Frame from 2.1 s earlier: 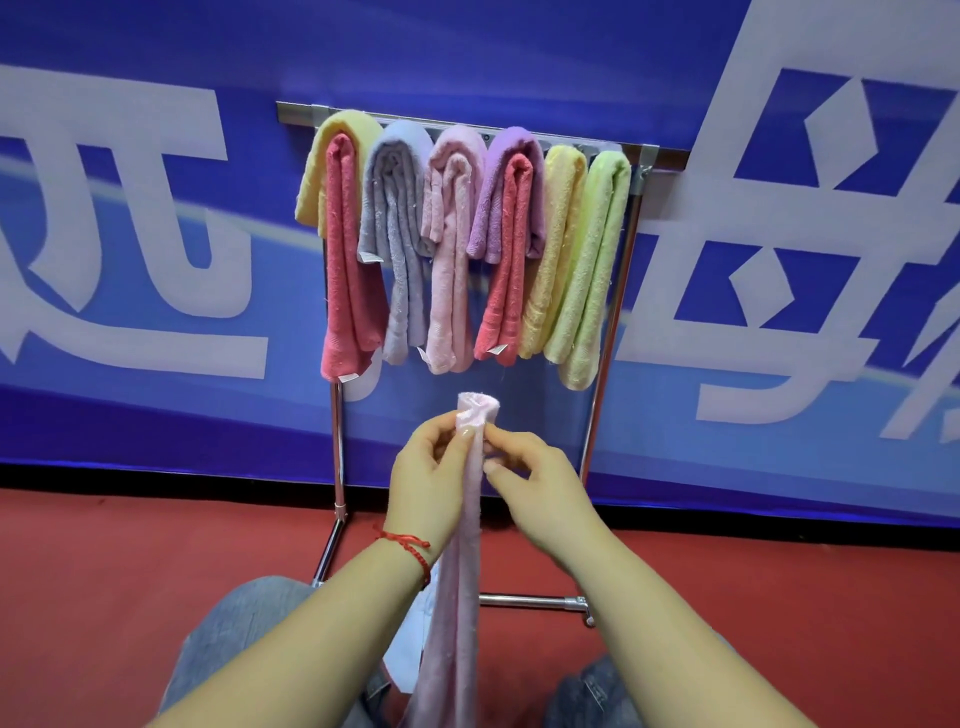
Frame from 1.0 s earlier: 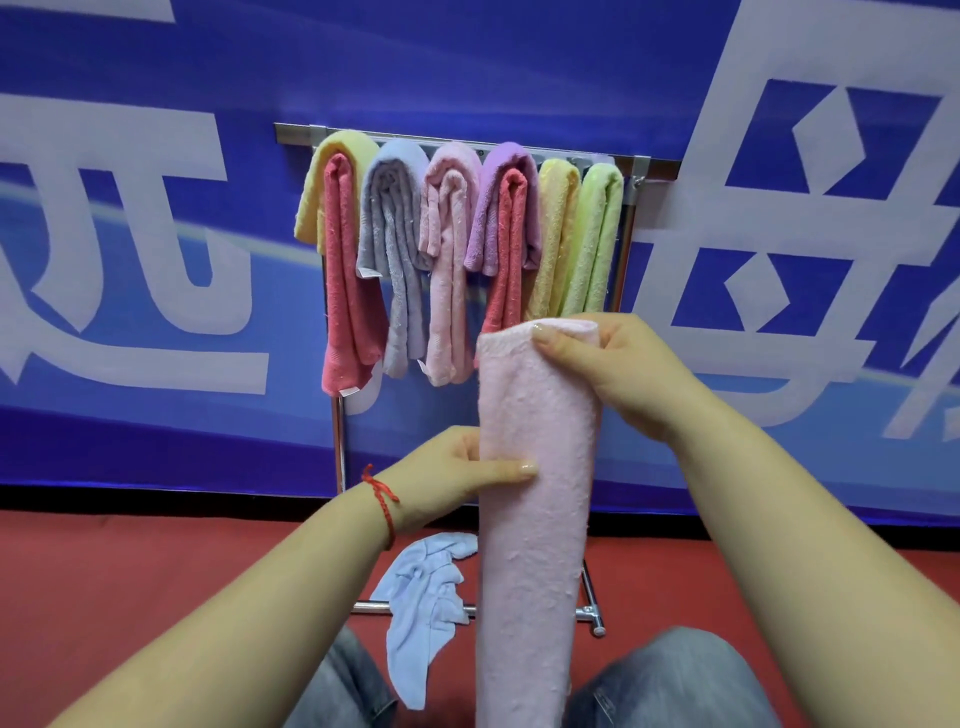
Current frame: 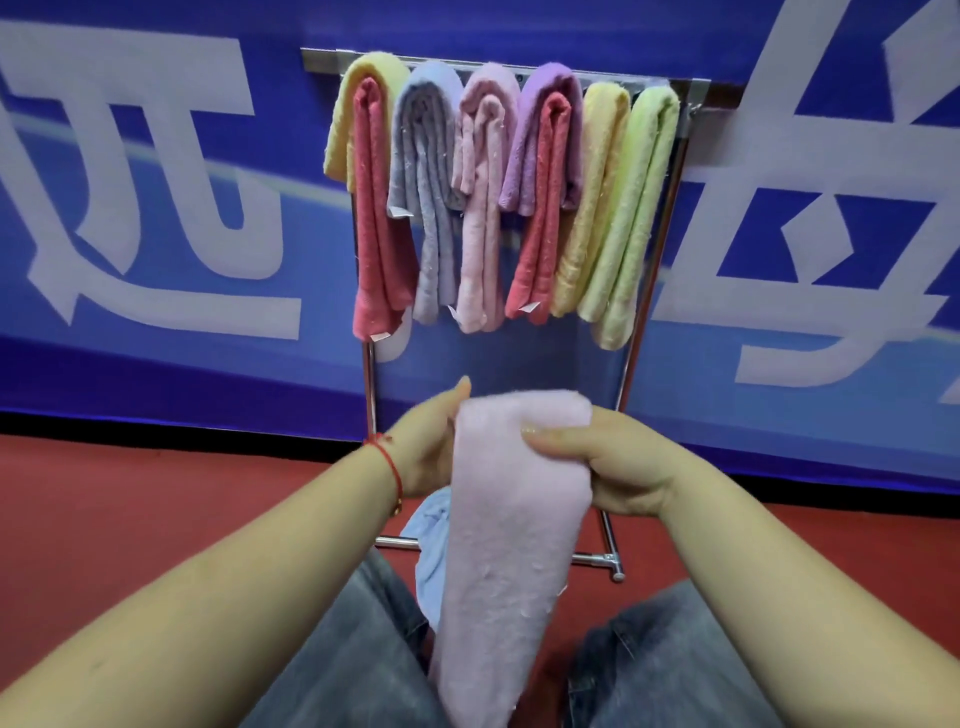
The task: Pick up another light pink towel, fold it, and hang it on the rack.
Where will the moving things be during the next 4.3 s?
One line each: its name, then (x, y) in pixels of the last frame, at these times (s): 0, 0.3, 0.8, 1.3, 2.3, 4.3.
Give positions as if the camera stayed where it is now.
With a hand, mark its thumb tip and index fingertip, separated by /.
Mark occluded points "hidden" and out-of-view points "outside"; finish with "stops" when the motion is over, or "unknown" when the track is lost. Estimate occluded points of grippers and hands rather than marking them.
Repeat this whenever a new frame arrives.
light pink towel: (507, 533) (544, 513) (524, 503) (519, 499) (504, 402) (521, 396)
left hand: (485, 387)/(517, 419) (530, 418)/(579, 462) (532, 380)/(555, 382) (499, 352)/(540, 383) (518, 302)/(533, 280) (449, 374)/(518, 414)
right hand: (512, 447)/(494, 427) (564, 381)/(543, 385) (590, 376)/(527, 427) (530, 400)/(517, 387) (526, 427)/(535, 374) (571, 343)/(550, 350)

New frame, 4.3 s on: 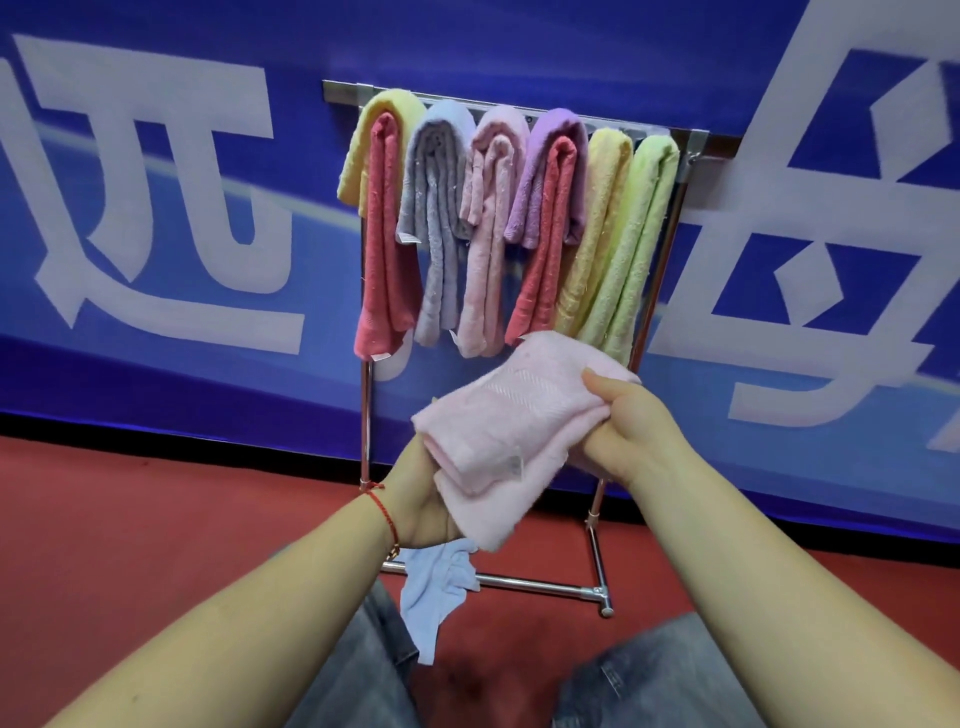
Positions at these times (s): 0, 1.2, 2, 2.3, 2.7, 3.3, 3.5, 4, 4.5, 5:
light pink towel: (518, 425) (560, 404) (553, 428) (579, 394) (611, 328) (647, 181) (640, 163) (643, 135) (635, 160) (623, 132)
left hand: (449, 400)/(514, 442) (533, 407)/(531, 378) (589, 333)/(575, 321) (567, 311)/(572, 302) (574, 254)/(573, 250) (614, 128)/(669, 124) (612, 112)/(655, 120) (610, 82)/(601, 82) (604, 92)/(608, 82) (615, 109)/(595, 106)
right hand: (569, 375)/(548, 381) (502, 396)/(488, 408) (584, 370)/(627, 325) (619, 352)/(604, 314) (639, 288)/(636, 290) (674, 147)/(663, 147) (674, 124)/(671, 128) (661, 82)/(655, 86) (643, 96)/(645, 101) (630, 153)/(639, 126)

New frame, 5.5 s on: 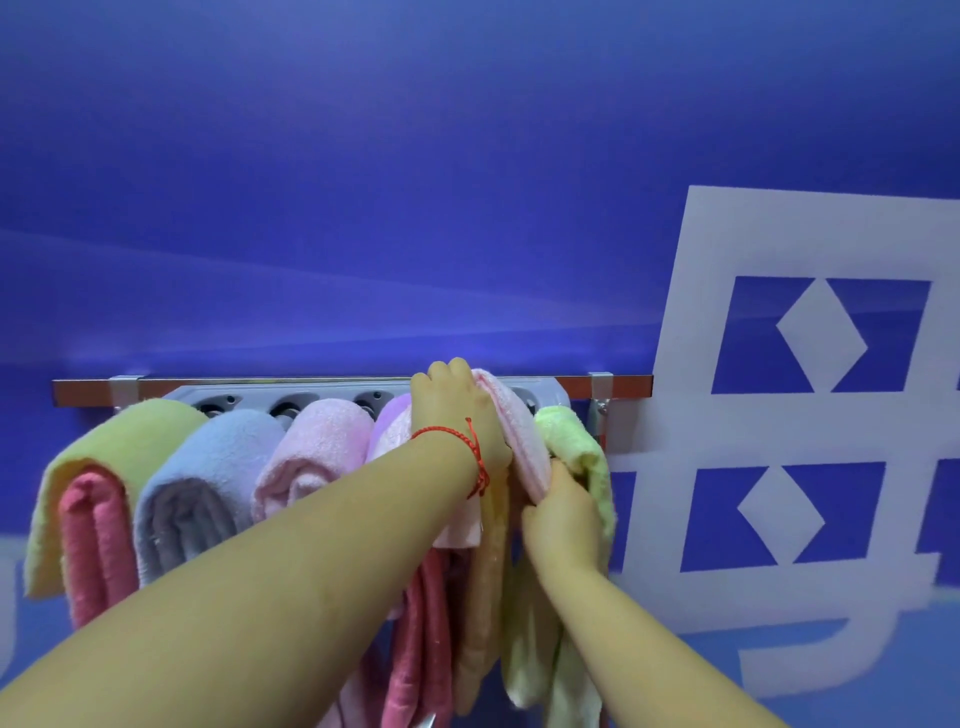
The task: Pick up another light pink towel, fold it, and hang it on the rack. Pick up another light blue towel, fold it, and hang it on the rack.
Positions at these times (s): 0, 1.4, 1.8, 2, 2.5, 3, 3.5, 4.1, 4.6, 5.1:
light pink towel: (514, 428) (481, 409) (480, 410) (482, 417) (476, 433) (481, 440) (479, 456) stops
left hand: (488, 418)/(467, 396) (468, 405)/(460, 363) unknown
right hand: (541, 498)/(543, 458) (496, 433)/(502, 403) (500, 435)/(489, 412) (496, 429)/(487, 409) (503, 430)/(478, 385) (508, 456)/(515, 406) outside/(502, 696) outside outside outside

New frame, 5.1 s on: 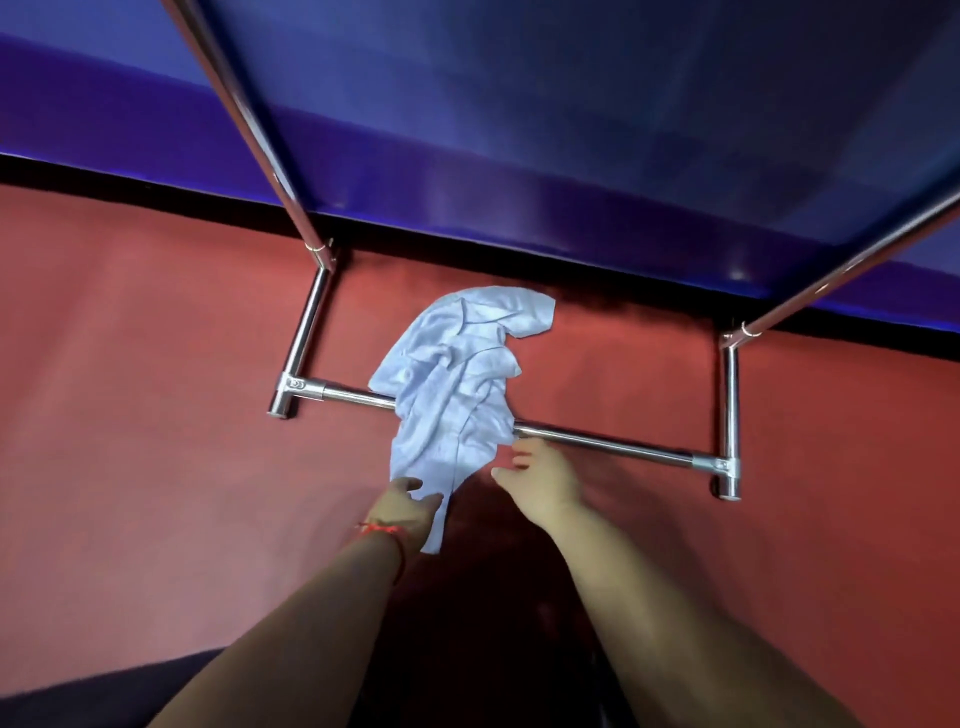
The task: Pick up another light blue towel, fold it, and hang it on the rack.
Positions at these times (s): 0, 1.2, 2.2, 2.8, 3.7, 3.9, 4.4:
left hand: (438, 496)/(417, 485) (509, 450)/(508, 464) unknown

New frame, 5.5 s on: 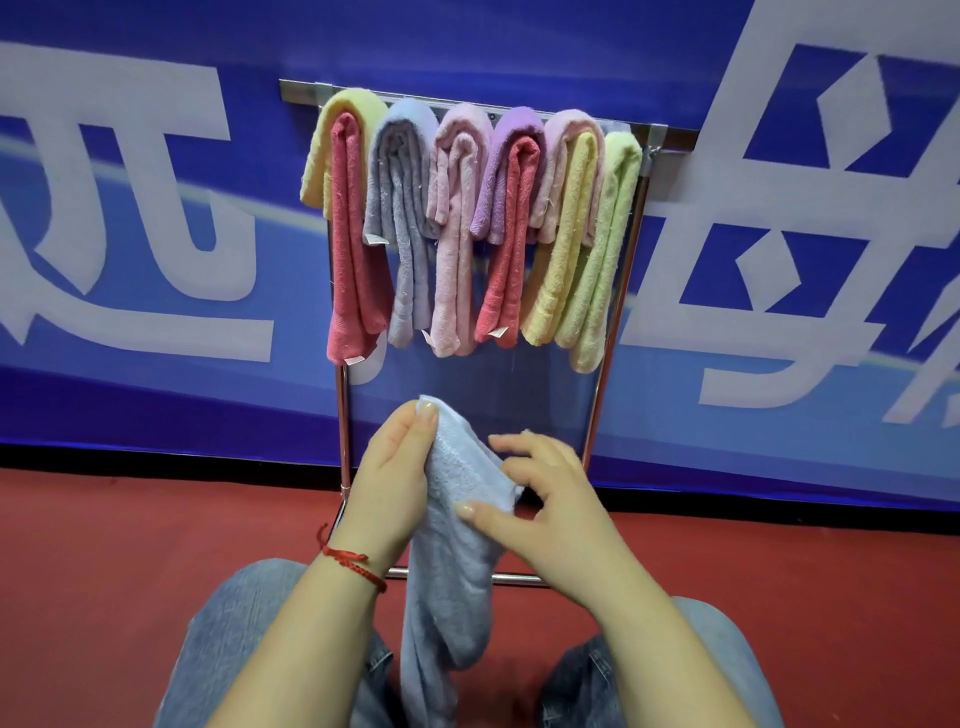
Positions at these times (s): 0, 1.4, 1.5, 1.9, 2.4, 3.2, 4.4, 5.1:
light blue towel: (453, 555) (456, 553) (470, 559) (488, 565) (531, 592) (487, 575) (507, 598) (488, 578)
left hand: (430, 404)/(458, 428) (385, 402)/(404, 430) (397, 404)/(416, 424) (428, 424)/(443, 435) (481, 465)/(494, 480) (445, 438)/(454, 454) (505, 469)/(520, 461) (488, 471)/(501, 448)
right hand: (448, 517)/(477, 507) (534, 468)/(587, 491) (545, 464)/(584, 460) (582, 450)/(592, 470) (579, 460)/(600, 482) (528, 496)/(585, 517) (537, 471)/(507, 457) (532, 473)/(516, 456)

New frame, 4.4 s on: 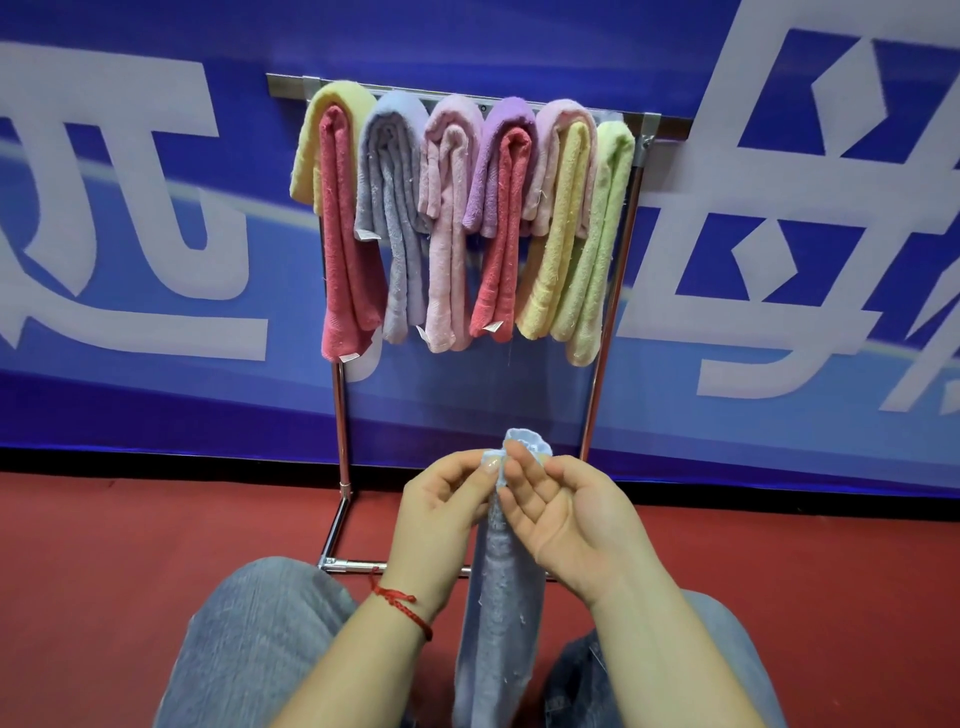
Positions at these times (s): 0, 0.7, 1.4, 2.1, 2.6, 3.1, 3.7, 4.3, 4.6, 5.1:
light blue towel: (501, 593) (482, 573) (455, 565) (462, 579) (465, 574) (485, 566) (511, 529) (505, 499) (490, 481) (492, 472)
left hand: (498, 464)/(513, 456) (481, 466)/(494, 443) (449, 450)/(471, 433) (464, 470)/(498, 457) (464, 463)/(492, 454) (475, 448)/(494, 430) (512, 405)/(539, 397) (514, 330)/(535, 339) (484, 295)/(497, 311) (462, 344)/(527, 384)
right hand: (530, 465)/(500, 451) (525, 467)/(510, 450) (472, 514)/(500, 506) (478, 521)/(501, 508) (476, 512)/(485, 505) (524, 471)/(541, 452) (521, 385)/(535, 383) (571, 352)/(474, 412) (499, 488)/(470, 476) (507, 339)/(489, 340)

